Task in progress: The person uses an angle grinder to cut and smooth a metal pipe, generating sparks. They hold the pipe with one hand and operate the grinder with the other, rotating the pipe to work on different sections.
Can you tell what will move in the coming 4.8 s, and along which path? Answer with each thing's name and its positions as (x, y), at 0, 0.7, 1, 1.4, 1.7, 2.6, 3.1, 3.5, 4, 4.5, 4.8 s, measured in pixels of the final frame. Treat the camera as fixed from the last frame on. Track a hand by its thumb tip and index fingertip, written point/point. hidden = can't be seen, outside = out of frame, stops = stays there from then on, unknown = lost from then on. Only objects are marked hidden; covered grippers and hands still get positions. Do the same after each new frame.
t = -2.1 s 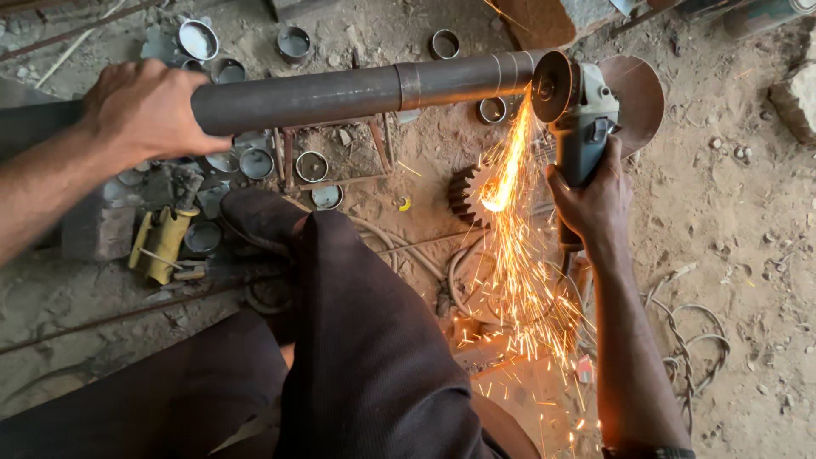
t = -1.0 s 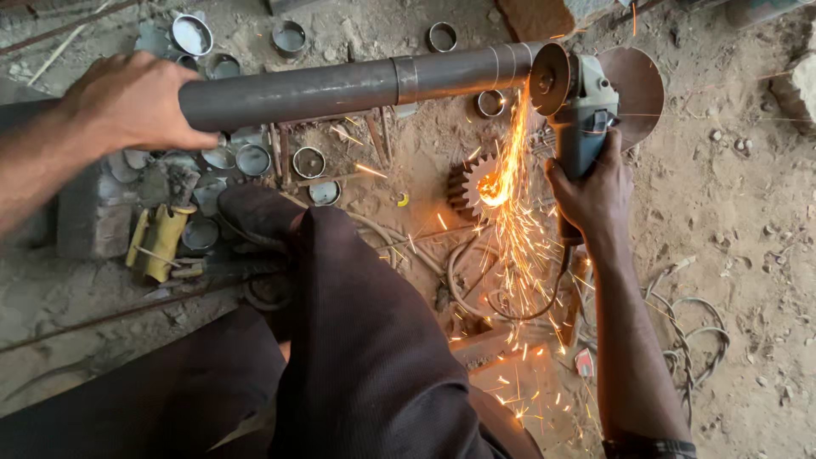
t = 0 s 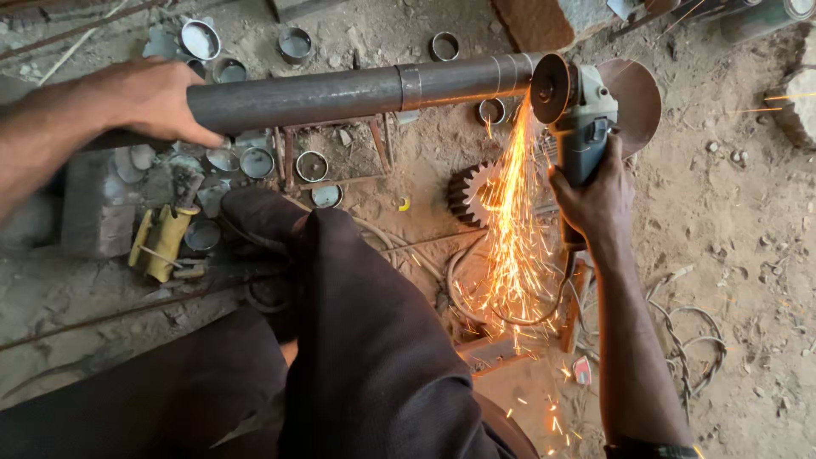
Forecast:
angle grinder: (581, 134) (583, 135) (582, 136) (581, 134) (583, 138) (584, 135) (570, 144) (670, 154) (757, 305) outside (643, 293)
long grey metal pipe: (287, 102) (282, 94) (285, 95) (289, 96) (287, 98) (285, 97) (294, 110) (287, 109) (265, 88) (270, 67) (275, 91)
left hand: (214, 149)/(199, 107) (207, 145)/(191, 83) unknown
right hand: (552, 173)/(600, 138) (556, 170)/(599, 138) (556, 169)/(604, 134) (553, 170)/(600, 135) (555, 171)/(602, 132) (553, 168)/(605, 130) (542, 175)/(587, 138) (635, 177)/(660, 156) outside outside (609, 305)/(625, 293)

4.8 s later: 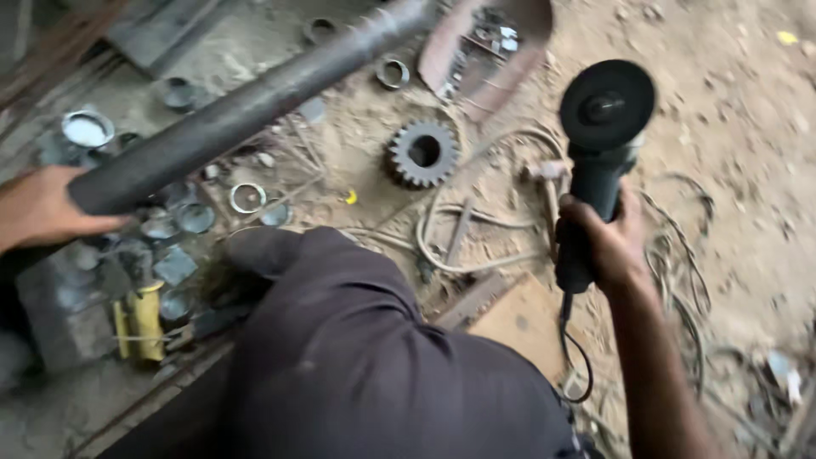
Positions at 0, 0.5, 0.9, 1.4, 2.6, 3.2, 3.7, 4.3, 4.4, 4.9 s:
angle grinder: (595, 179) (463, 78) (465, 67) (464, 69) (466, 70) (469, 70) (515, 113) (608, 208) (611, 209) (591, 185)
long grey metal pipe: (191, 143) (188, 151) (193, 152) (195, 153) (194, 151) (193, 151) (211, 130) (203, 158) (190, 160) (201, 117)
left hand: (134, 226)/(116, 198) (143, 237)/(123, 208) (142, 239)/(124, 204) (142, 237)/(120, 199) (143, 233)/(109, 190) (146, 232)/(106, 193) (252, 189)/(221, 141) (311, 330)/(304, 271) (252, 276)/(223, 216) (291, 298)/(318, 269)
right hand: (569, 203)/(582, 186) (464, 126)/(492, 93) (469, 113)/(502, 72) (468, 114)/(495, 85) (469, 113)/(501, 86) (469, 116)/(495, 86) (478, 150)/(496, 130) (570, 213)/(603, 210) (569, 221)/(592, 209) (615, 204)/(567, 188)

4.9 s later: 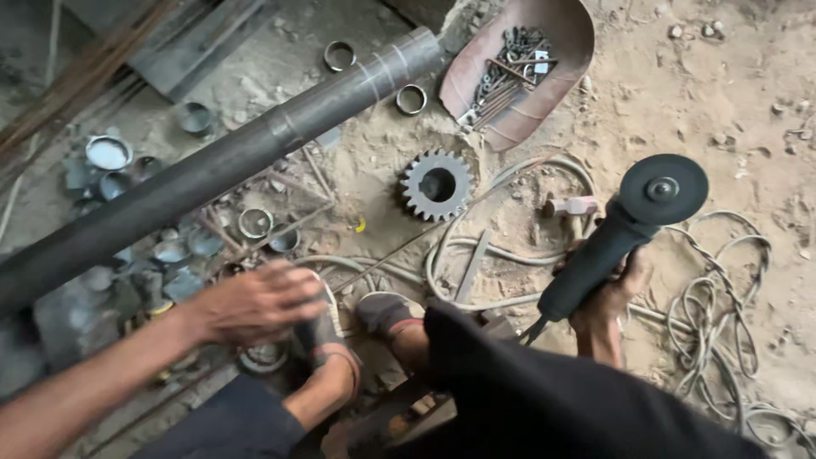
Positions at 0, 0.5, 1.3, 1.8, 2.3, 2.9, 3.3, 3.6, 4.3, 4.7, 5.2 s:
angle grinder: (618, 238) (616, 262) (618, 230) (615, 238) (614, 228) stops
small thick steel gear: (436, 186) (432, 188) (431, 192) (435, 191) (443, 186) (445, 188) (435, 204) (427, 213) (418, 194) (424, 196) (429, 202)
left hand: (294, 326)/(322, 298) (439, 221)/(406, 165) (436, 228)/(404, 164) (441, 226)/(409, 169) (448, 219)/(419, 157) (439, 187)/(411, 165) (433, 221)/(397, 184) (421, 240)/(399, 194) (415, 195)/(399, 164) (419, 198)/(397, 179) (420, 213)/(400, 186)
right hand: (648, 252)/(595, 228) (648, 275)/(589, 267) (613, 222)/(605, 236) (605, 225)/(627, 244) (601, 194)/(635, 181) (459, 185)/(476, 169) (456, 220)/(468, 183) (447, 249)/(458, 206) (434, 208)/(445, 179) (438, 191)/(450, 178) (443, 197)/(464, 175)

